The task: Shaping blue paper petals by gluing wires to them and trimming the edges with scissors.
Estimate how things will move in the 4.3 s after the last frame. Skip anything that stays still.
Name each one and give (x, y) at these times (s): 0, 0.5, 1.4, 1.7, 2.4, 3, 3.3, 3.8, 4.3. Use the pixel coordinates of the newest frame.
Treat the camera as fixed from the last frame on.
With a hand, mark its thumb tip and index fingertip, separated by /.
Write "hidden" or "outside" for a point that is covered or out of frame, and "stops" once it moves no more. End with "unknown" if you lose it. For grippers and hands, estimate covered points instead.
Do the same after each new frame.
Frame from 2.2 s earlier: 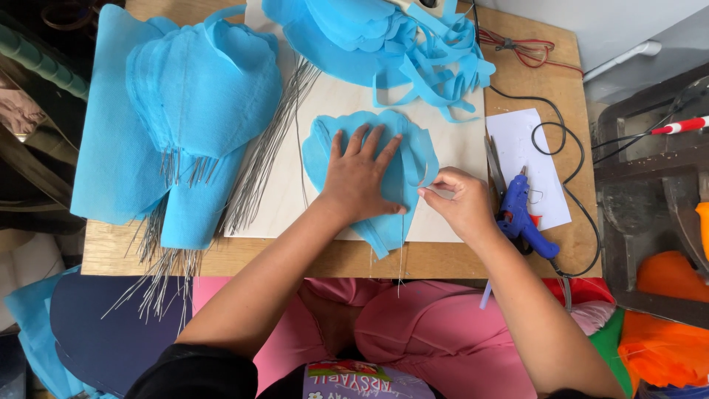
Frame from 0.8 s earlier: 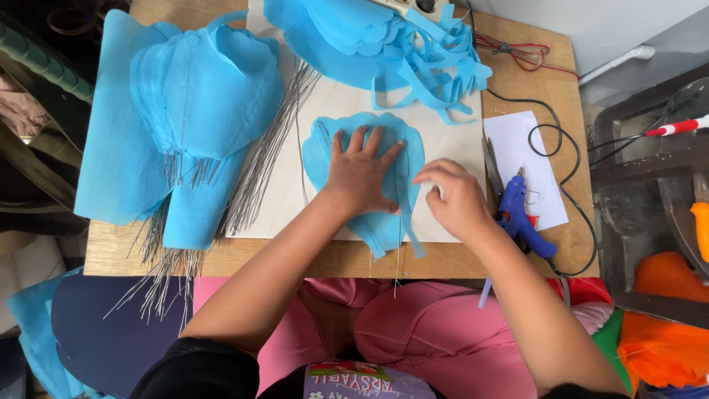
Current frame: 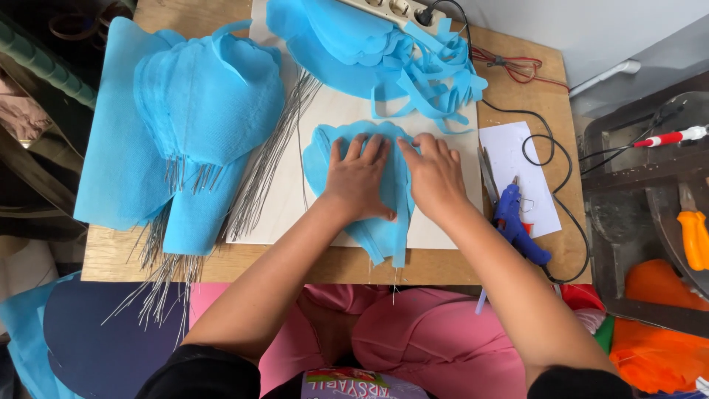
blue hot glue gun: (510, 217) (510, 217) (510, 217) (510, 217) (510, 217) (514, 220) (510, 221) (513, 216) (510, 235)
narrow blue paper strip: (401, 202) (401, 202) (401, 202) (401, 202) (409, 203) (418, 170) (424, 164) (417, 158) (412, 155)
left hand: (392, 219)/(384, 144) (392, 219)/(384, 145) (395, 217)/(387, 146) (378, 185)/(407, 161) (380, 197)/(404, 178) (405, 170)/(405, 167) (412, 206)/(406, 179) (405, 178)/(404, 172) (400, 172)/(402, 166)
right hand: (420, 167)/(401, 144) (413, 191)/(395, 166) (436, 196)/(414, 171) (437, 247)/(428, 236) (418, 238)/(425, 228) (520, 212)/(523, 186) (539, 266)/(546, 223) (526, 250)/(530, 221) (496, 251)/(506, 238)

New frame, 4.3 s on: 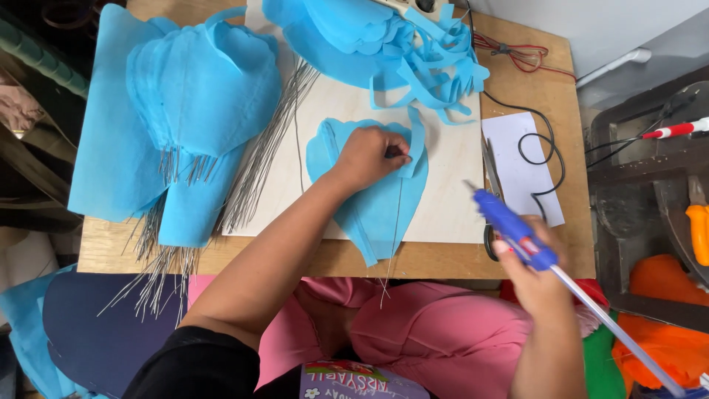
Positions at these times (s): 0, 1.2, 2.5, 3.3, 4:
blue hot glue gun: (513, 228) (444, 204) (442, 206) (443, 210) (444, 214)
right hand: (498, 245)/(509, 232) (432, 221)/(447, 211) (432, 221)/(448, 214) (434, 225)/(451, 217) (432, 229)/(449, 221)

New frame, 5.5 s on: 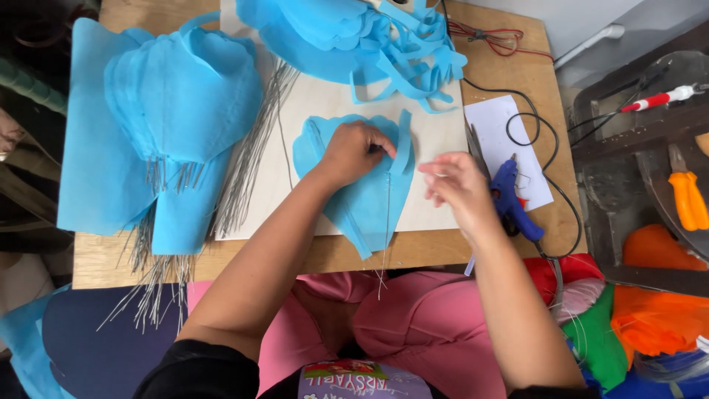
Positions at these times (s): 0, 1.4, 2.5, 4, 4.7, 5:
narrow blue paper strip: (402, 144) (392, 192) (388, 193) stops
left hand: (380, 156)/(392, 159) (388, 165)/(388, 156) (389, 176)/(393, 146) (370, 158)/(395, 147) (378, 186)/(395, 180) (372, 202)/(394, 192)
right hand: (434, 179)/(439, 161) (391, 225)/(397, 208) (381, 229)/(387, 211) (398, 225)/(415, 179) (411, 266)/(415, 262) (401, 257)/(401, 243)

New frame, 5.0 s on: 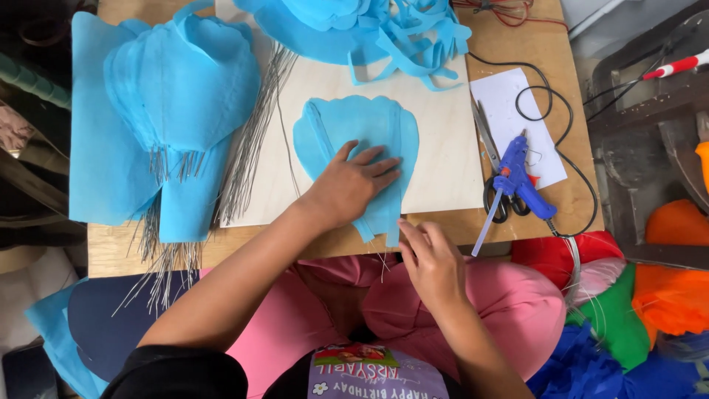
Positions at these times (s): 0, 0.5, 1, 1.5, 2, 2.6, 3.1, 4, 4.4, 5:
blue hot glue gun: (514, 174) (514, 174) (514, 174) (514, 176) (552, 171) (444, 176) (431, 173) (438, 175) (437, 178) (432, 186)
narrow blue paper strip: (394, 184) (399, 174) (389, 142) (378, 121) (380, 117) stops
left hand: (371, 184)/(394, 173) (390, 189)/(390, 175) (388, 166)/(389, 160) (382, 143)/(375, 141) (378, 138)/(371, 139) (377, 130)/(366, 140) stops
right hand: (402, 239)/(401, 225) (416, 184)/(413, 173) (522, 225)/(532, 186) (521, 209)/(532, 181) (540, 195)/(563, 176) (436, 188)/(449, 203) (422, 183)/(436, 192) (429, 189)/(446, 198) (430, 194)/(445, 200) (427, 201)/(443, 206)

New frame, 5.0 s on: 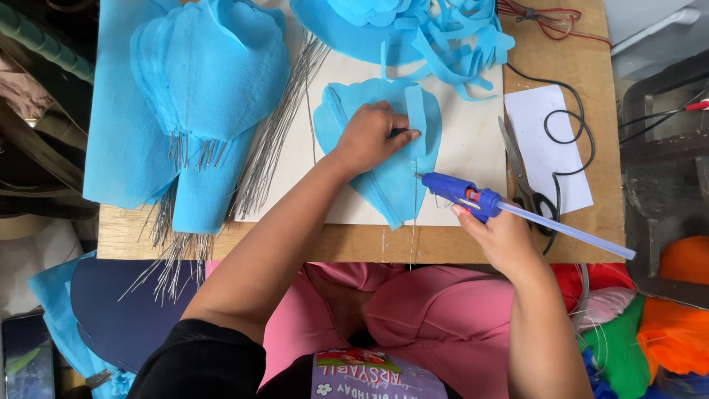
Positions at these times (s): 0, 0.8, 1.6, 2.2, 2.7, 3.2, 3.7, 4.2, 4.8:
blue hot glue gun: (462, 196) (466, 205) (469, 213) (472, 215) (524, 188) (520, 192) stops
narrow blue paper strip: (417, 121) (417, 121) (416, 121) (415, 121) (421, 122) (426, 128) (440, 166) (418, 172) (414, 173)
left hand: (414, 133)/(402, 141) (413, 132)/(401, 142) (412, 133)/(400, 143) (412, 133)/(400, 142) (419, 140)/(409, 144) (417, 143)/(421, 138) (408, 145)/(418, 143) (417, 148)/(423, 116) (415, 155)/(421, 115)
right hand: (456, 212)/(470, 218) (459, 221)/(475, 227) (461, 230)/(477, 235) (465, 234)/(481, 240) (510, 214)/(538, 200) (437, 171)/(447, 144) (427, 178)/(430, 168) (419, 213)/(420, 205) (413, 216)/(411, 210)

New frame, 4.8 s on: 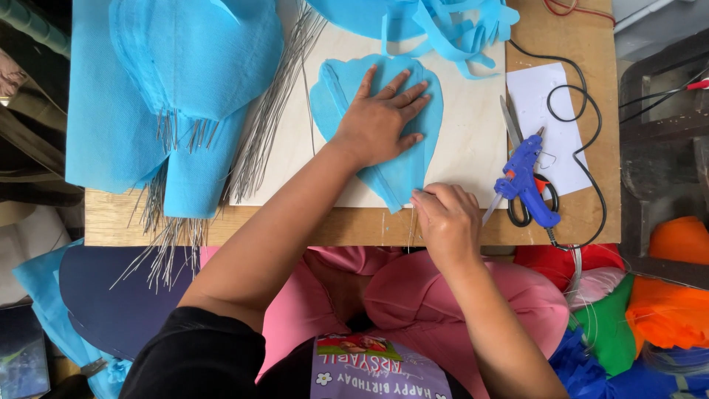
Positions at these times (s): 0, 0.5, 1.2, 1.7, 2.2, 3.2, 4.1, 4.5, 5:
blue hot glue gun: (522, 176) (522, 176) (522, 176) (522, 176) (522, 176) (522, 176) (519, 174) (526, 178) (532, 234)
left hand: (418, 137)/(425, 93) (411, 141)/(424, 96) (414, 121)/(426, 97) (415, 123)/(428, 95) (415, 138)/(429, 103) (409, 186)/(414, 185) (415, 175)/(420, 168) (419, 169)/(423, 161) (419, 167)/(425, 157)
right hand: (417, 200)/(415, 193) (438, 174)/(434, 128) (434, 183)/(443, 126) (439, 200)/(455, 141) (435, 215)/(450, 156) (502, 209)/(505, 199) (526, 220)/(544, 188) (528, 215)/(549, 179) (504, 239)/(519, 224)

